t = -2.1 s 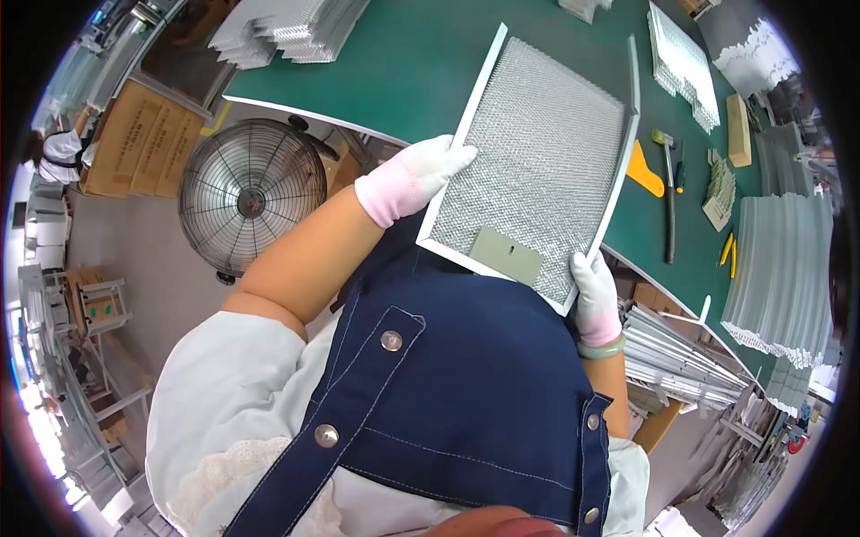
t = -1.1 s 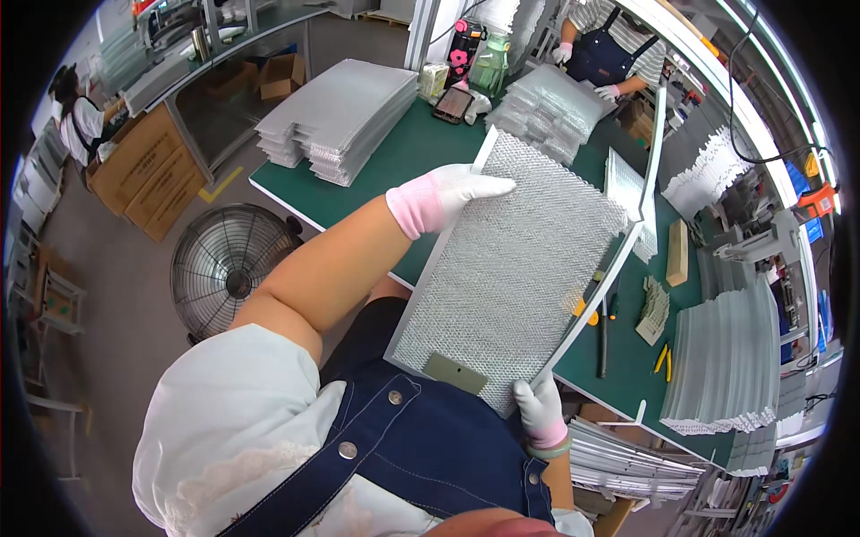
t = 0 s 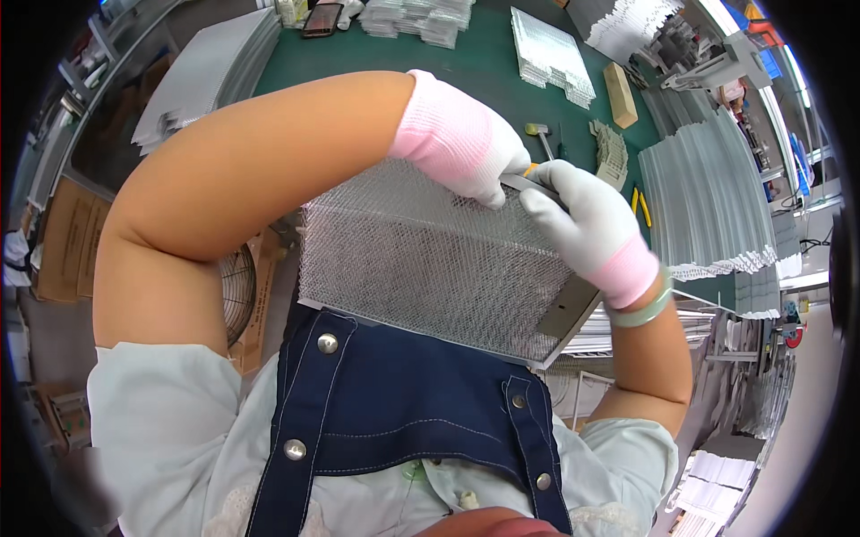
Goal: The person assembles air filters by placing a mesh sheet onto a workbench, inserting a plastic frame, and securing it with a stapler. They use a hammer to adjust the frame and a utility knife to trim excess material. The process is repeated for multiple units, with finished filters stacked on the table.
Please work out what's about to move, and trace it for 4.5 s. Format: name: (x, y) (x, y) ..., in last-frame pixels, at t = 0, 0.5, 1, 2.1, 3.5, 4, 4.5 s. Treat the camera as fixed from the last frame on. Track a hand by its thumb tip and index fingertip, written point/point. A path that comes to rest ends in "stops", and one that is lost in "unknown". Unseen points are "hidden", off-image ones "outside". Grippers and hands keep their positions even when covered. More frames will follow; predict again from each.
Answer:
metal mesh filter with frame: (437, 255) (429, 268) (422, 263) (419, 258) (401, 257) (398, 268) (398, 257)
left hand: (494, 195)/(487, 176) (478, 201)/(459, 183) (427, 179)/(405, 165) (427, 165)/(406, 153) (386, 166)/(368, 156) (380, 185)/(366, 169) (386, 181)/(380, 127)
right hand: (526, 202)/(537, 193) (515, 206)/(526, 205) (508, 203)/(528, 201) (454, 163)/(484, 175) (430, 169)/(460, 173) (412, 181)/(432, 178) (427, 177)/(440, 179)

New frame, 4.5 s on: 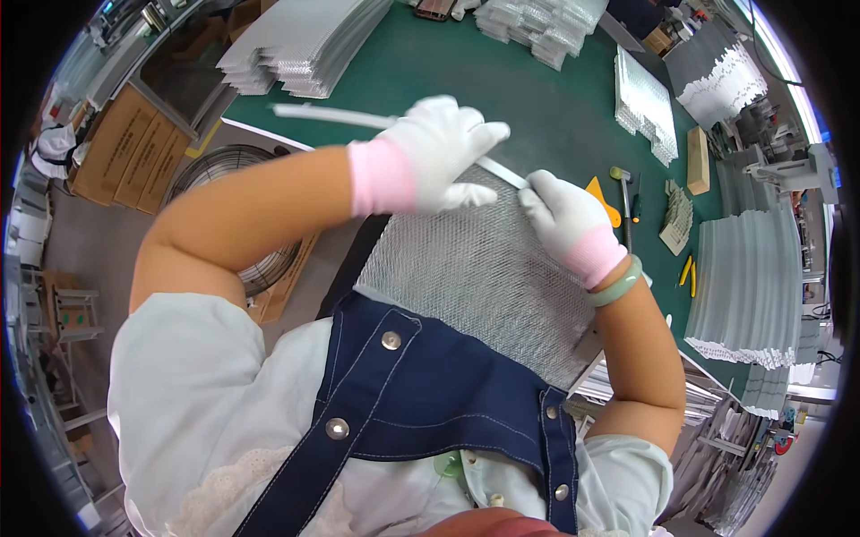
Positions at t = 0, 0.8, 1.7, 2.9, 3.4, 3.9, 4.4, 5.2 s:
metal mesh filter with frame: (477, 262) (622, 178) (628, 150) (619, 95) (622, 90) (564, 200) (574, 194) (572, 196)
left hand: (491, 186)/(499, 132) (539, 177)/(551, 153) (619, 64)/(623, 56) (603, 44)/(607, 33) (611, 49)/(612, 36) (579, 136)/(579, 132) (589, 111)/(588, 83) (598, 130)/(601, 98)
right hand: (525, 193)/(533, 198) (613, 218)/(629, 191) (567, 217)/(571, 203) (702, 119)/(715, 90) (699, 119)/(717, 89) (643, 176)/(641, 151) (646, 180)/(645, 157) (625, 150)/(633, 122)

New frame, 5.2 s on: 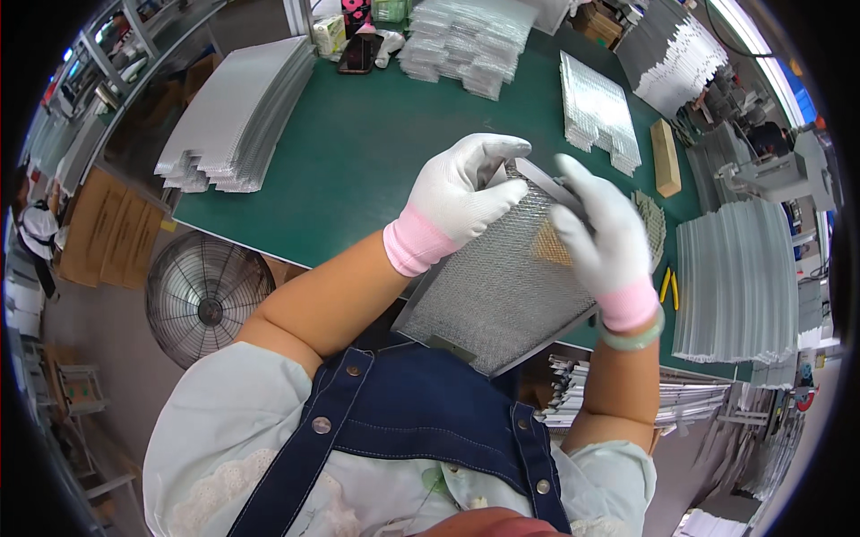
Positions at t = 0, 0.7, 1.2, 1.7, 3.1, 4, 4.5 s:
metal mesh filter with frame: (497, 279) (486, 288) (487, 290) (480, 300) (677, 279) (503, 250) (472, 231)
left hand: (521, 193)/(522, 149) (503, 200)/(508, 164) (505, 212)/(504, 172) (507, 231)/(508, 182) (661, 243)/(685, 183) (479, 350)/(477, 288) (443, 343)/(441, 298)
right hand: (556, 210)/(563, 172) (525, 209)/(530, 169) (528, 212)/(530, 181) (526, 227)/(536, 198) (749, 283)/(773, 238) (478, 336)/(487, 322) (555, 267)/(566, 246)

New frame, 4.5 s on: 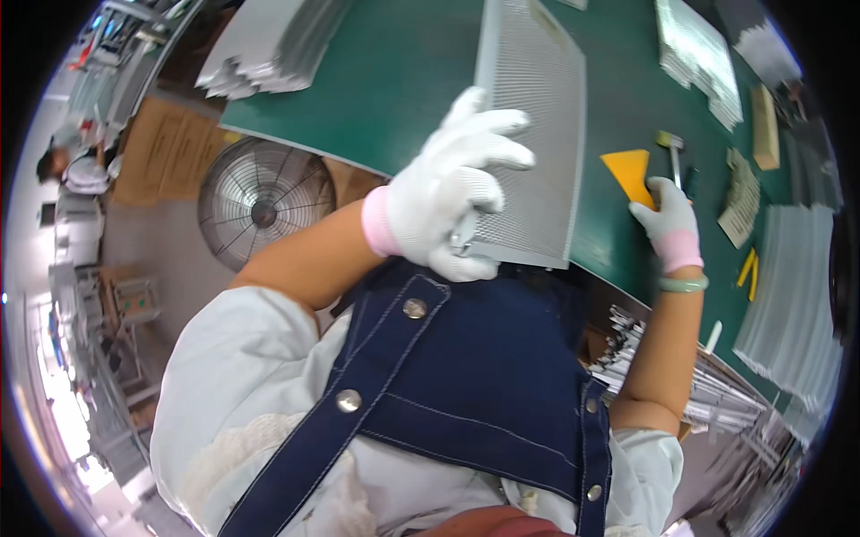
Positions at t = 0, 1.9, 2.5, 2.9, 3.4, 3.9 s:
metal mesh filter with frame: (535, 128) (538, 108) (610, 118) (644, 99) (647, 108) (637, 95)
yellow plastic scraper: (629, 175) (496, 227) (619, 251) stops
hammer with yellow tip and black handle: (676, 172) (676, 172) (674, 192) (682, 199) (819, 351) (761, 326)
left hand: (486, 264)/(487, 205) (476, 287)/(493, 228) (590, 302)/(629, 238) (643, 275)/(660, 233) (659, 277)/(669, 233) (651, 265)/(667, 223)
right hand: (636, 203)/(651, 183) (526, 234)/(521, 207) (651, 208)/(674, 206) (677, 209)/(688, 213) (773, 376)/(810, 345) (746, 358)/(766, 313)

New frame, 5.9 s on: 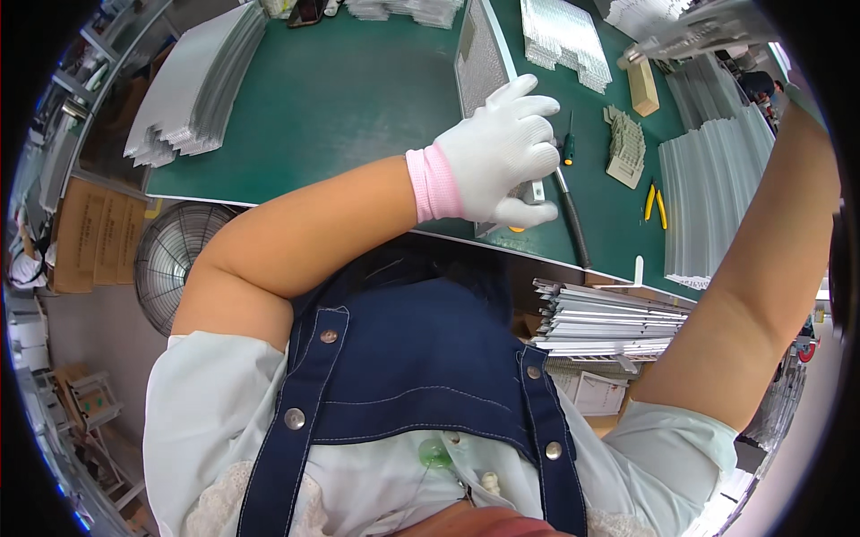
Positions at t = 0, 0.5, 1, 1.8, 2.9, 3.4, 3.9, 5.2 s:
metal mesh filter with frame: (486, 87) (489, 110) (485, 104) (491, 104) (499, 115) (410, 140) (391, 187) (513, 288)
gray and orange power fastening tool: hidden hidden (760, 161) (729, 98) (715, 102) (721, 130) (724, 152) (618, 118)
left hand: (542, 209)/(540, 168) (568, 208)/(548, 173) (576, 204)/(549, 175) (579, 201)/(560, 174) (572, 200)/(584, 173) (499, 249)/(490, 221) (361, 90)/(347, 79) (444, 279)/(458, 271)

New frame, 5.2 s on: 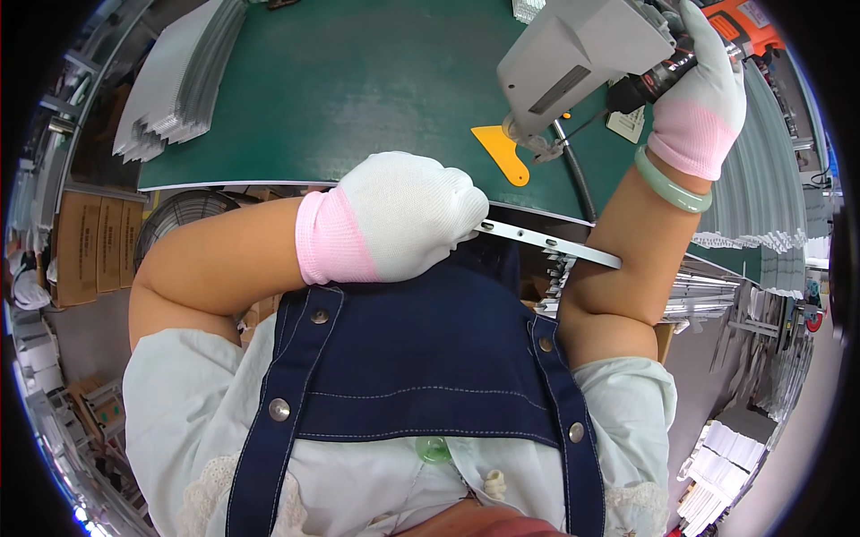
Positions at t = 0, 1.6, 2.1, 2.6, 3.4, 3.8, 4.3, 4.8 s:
metal mesh filter with frame: (517, 236) (525, 191) (524, 199) (536, 199) (536, 201) (531, 204) (521, 208) (466, 164)
gray and orange power fastening tool: (611, 56) (630, 57) (628, 58) (636, 47) (637, 41) (626, 35) (641, 41) hidden
left hand: (443, 232)/(457, 221) (527, 153)/(514, 133) (522, 164)/(511, 145) (520, 158)/(519, 138) (537, 165)/(524, 148) (540, 169)/(540, 151) (528, 175)/(523, 157) (400, 135)/(424, 107)
right hand: (702, 12)/(698, 9) outside outside outside unknown

